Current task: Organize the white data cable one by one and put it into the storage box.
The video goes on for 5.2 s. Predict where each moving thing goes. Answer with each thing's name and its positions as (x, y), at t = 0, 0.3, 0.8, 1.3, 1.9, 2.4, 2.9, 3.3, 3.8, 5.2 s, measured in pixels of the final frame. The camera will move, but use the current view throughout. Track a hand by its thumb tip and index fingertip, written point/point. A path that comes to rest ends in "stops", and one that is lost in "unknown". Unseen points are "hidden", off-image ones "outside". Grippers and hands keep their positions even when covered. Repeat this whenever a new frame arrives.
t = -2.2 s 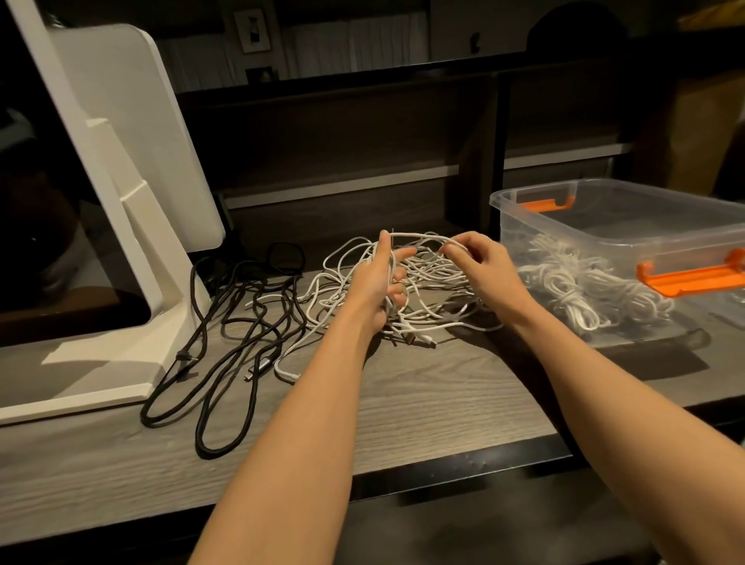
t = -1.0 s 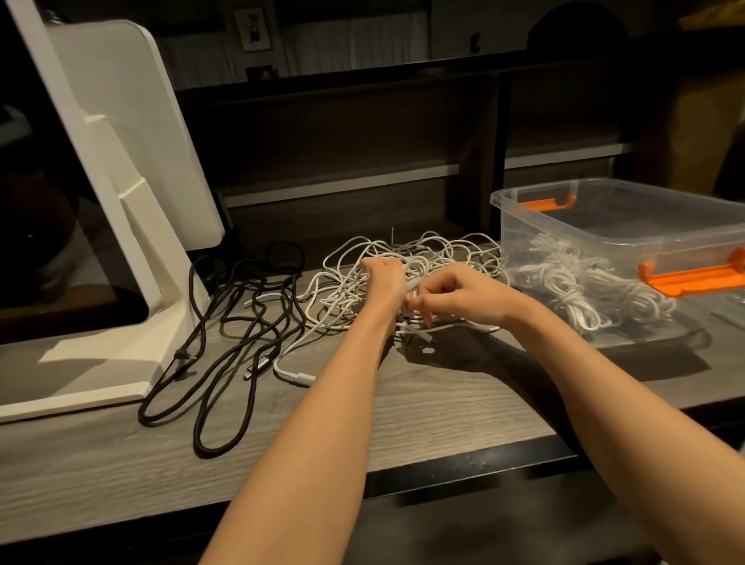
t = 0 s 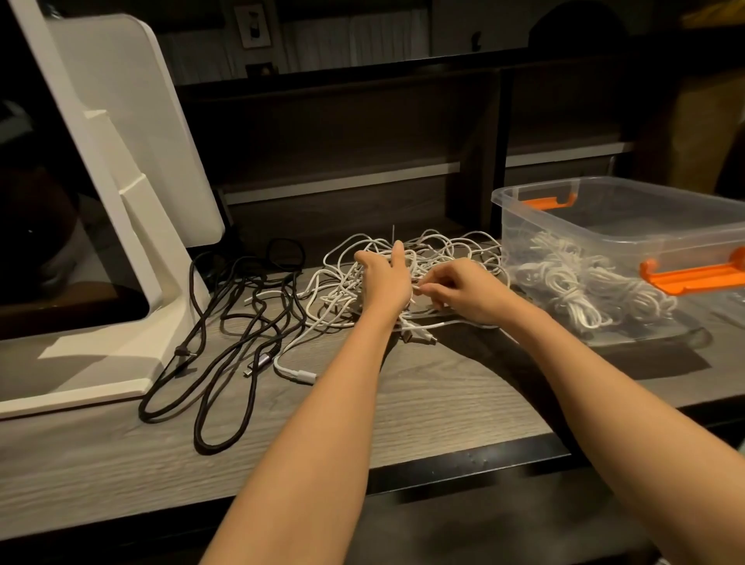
white data cable: (411, 294) (408, 290) (424, 271) (427, 269) (421, 274) (432, 277) (439, 268) (446, 266) (459, 274) (511, 183)
left hand: (398, 239)/(381, 254) (400, 250)/(394, 259) (411, 238)/(423, 263) (424, 250)/(423, 269) (416, 248)/(422, 271) (432, 248)/(435, 260) (453, 282)/(452, 249) (451, 275)/(443, 243) (457, 280)/(458, 269) (503, 186)/(494, 167)
right hand: (417, 285)/(413, 292) (413, 280)/(411, 297) (431, 263)/(433, 267) (427, 286)/(435, 281) (419, 276)/(419, 292) (423, 278)/(438, 298) (437, 260)/(452, 285) (459, 246)/(437, 269) (476, 247)/(453, 258) (524, 171)/(527, 183)

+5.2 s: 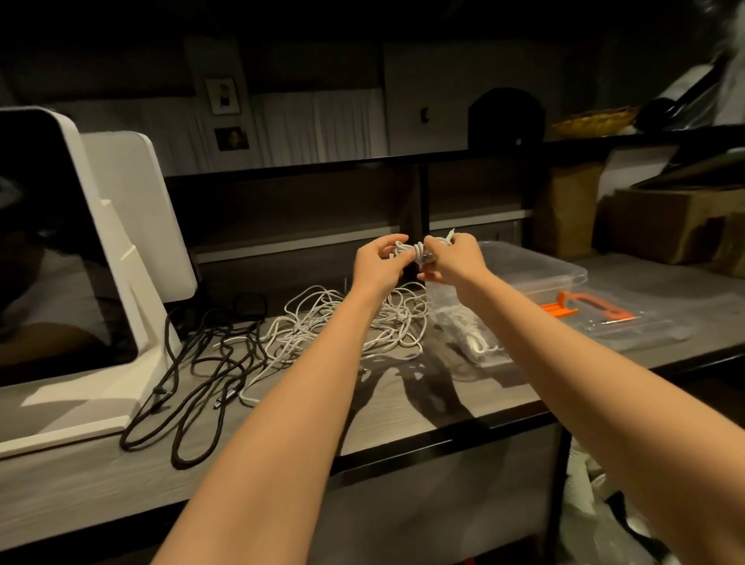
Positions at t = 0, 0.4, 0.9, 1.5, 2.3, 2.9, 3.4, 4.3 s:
white data cable: (417, 250) (468, 256) hidden hidden hidden hidden hidden hidden
left hand: (411, 253)/(406, 239) (451, 250)/(448, 241) (440, 253)/(445, 255) (373, 279)/(382, 287) (376, 309)/(381, 313) (367, 305)/(382, 321) (355, 286)/(368, 295) (360, 292)/(375, 324)
right hand: (425, 242)/(426, 251) (477, 250)/(488, 247) (457, 252)/(456, 262) (397, 279)/(396, 293) (398, 312)/(405, 315) (397, 319)/(377, 285) (375, 315)/(374, 317) (368, 305)/(380, 312)

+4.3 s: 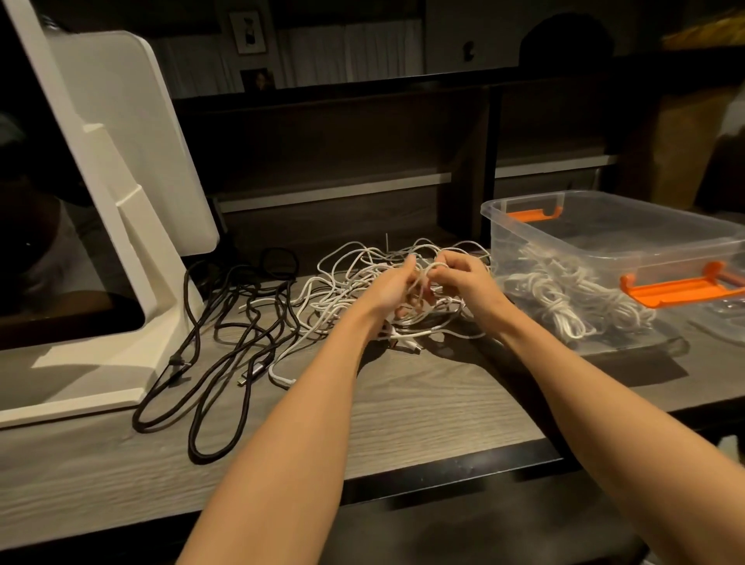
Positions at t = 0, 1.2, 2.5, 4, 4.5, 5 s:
white data cable: (419, 285) (400, 292) (399, 308) (398, 300) (422, 293) (403, 298)
left hand: (411, 253)/(429, 294) (391, 254)/(401, 274) (355, 237)/(380, 274) (375, 235)/(393, 272) (428, 241)/(429, 303) (399, 242)/(419, 269)
right hand: (423, 271)/(439, 280) (452, 252)/(449, 250) (438, 283)/(437, 276) (444, 274)/(448, 272) (433, 270)/(439, 277) (432, 282)/(427, 281)

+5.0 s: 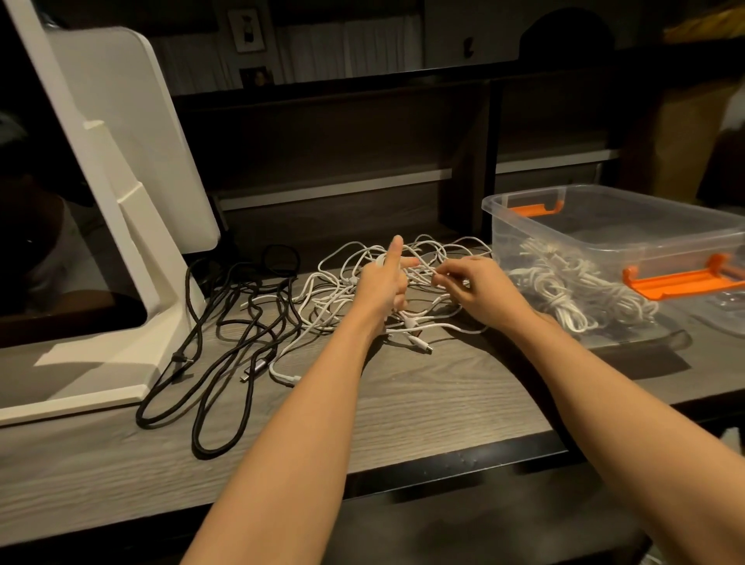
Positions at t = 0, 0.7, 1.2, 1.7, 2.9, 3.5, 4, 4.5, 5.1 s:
white data cable: (405, 294) (408, 285) (399, 294) (409, 283) (409, 292) (411, 294) (409, 298) (423, 291) (407, 288)
left hand: (400, 238)/(421, 265) (391, 230)/(404, 263) (398, 236)/(406, 270) (403, 238)/(433, 267) (409, 267)/(409, 280) (408, 244)/(400, 262) (416, 252)/(402, 281) (420, 242)/(434, 274) (395, 240)/(401, 268)
right hand: (434, 278)/(429, 277) (450, 276)/(437, 272) (451, 285)/(433, 268) (424, 272)/(423, 275) (410, 281)/(409, 298) (414, 297)/(412, 304) (403, 289)/(412, 301) (416, 264)/(428, 284) (410, 283)/(429, 308)

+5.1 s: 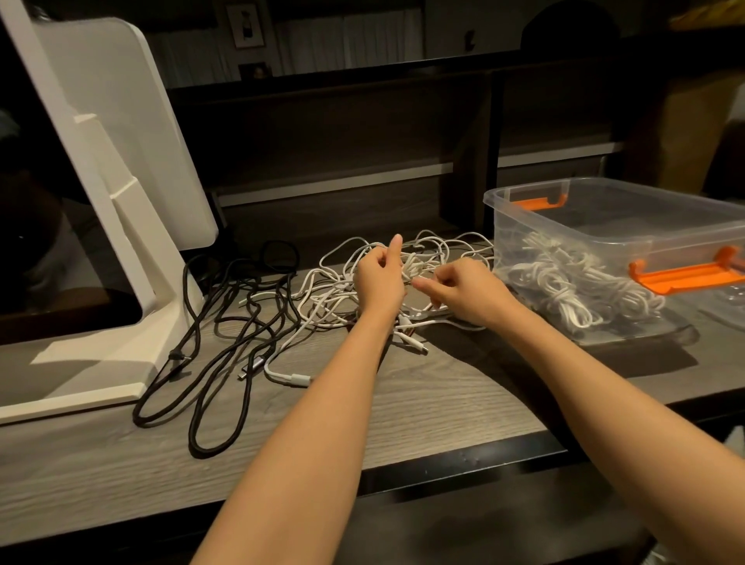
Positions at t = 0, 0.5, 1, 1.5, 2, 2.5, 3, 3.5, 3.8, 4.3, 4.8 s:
white data cable: (407, 283) (426, 279) (431, 275) (417, 275) (418, 278) (431, 279) (439, 269) (436, 265) (441, 273) (448, 278) (429, 270)
left hand: (395, 235)/(401, 264) (426, 255)/(432, 257) (435, 254)/(436, 272) (413, 245)/(424, 268) (417, 243)/(424, 270) (436, 253)/(442, 256) (451, 282)/(451, 258) (446, 264)/(439, 244) (447, 273)/(441, 264) (446, 275)/(451, 267) (434, 281)/(432, 265)
right hand: (410, 278)/(430, 303) (427, 260)/(426, 268) (429, 270)/(427, 285) (417, 282)/(424, 298) (418, 279)/(417, 291) (431, 273)/(431, 285) (441, 269)/(443, 277) (456, 260)/(443, 263) (446, 258)/(438, 262) (469, 253)/(463, 255) (446, 254)/(461, 250)

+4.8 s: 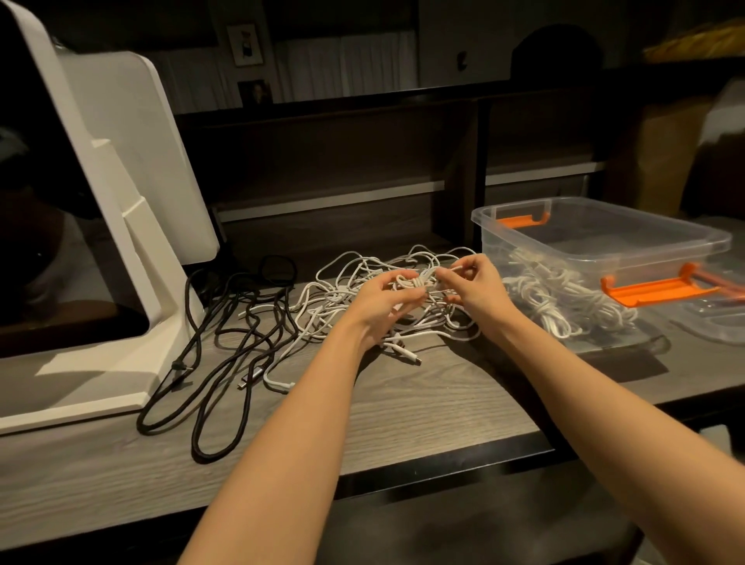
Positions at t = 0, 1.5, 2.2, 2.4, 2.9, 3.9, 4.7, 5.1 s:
white data cable: (419, 283) (552, 255) hidden hidden hidden hidden hidden hidden
white data cable: hidden hidden hidden hidden hidden (408, 320) (395, 292) (394, 275)
left hand: (424, 294)/(422, 278) (498, 214)/(515, 210) (428, 238)/(448, 246) (425, 264)/(439, 274) (398, 297)/(410, 308) (386, 308)/(386, 315) (398, 263)/(395, 276) (379, 243)/(403, 247)
right hand: (436, 268)/(450, 264) (556, 242)/(528, 235) (471, 230)/(467, 243) (450, 261)/(450, 274) (413, 332)/(411, 325) (419, 300)/(413, 304) (402, 288)/(397, 293) (404, 279)/(402, 288)

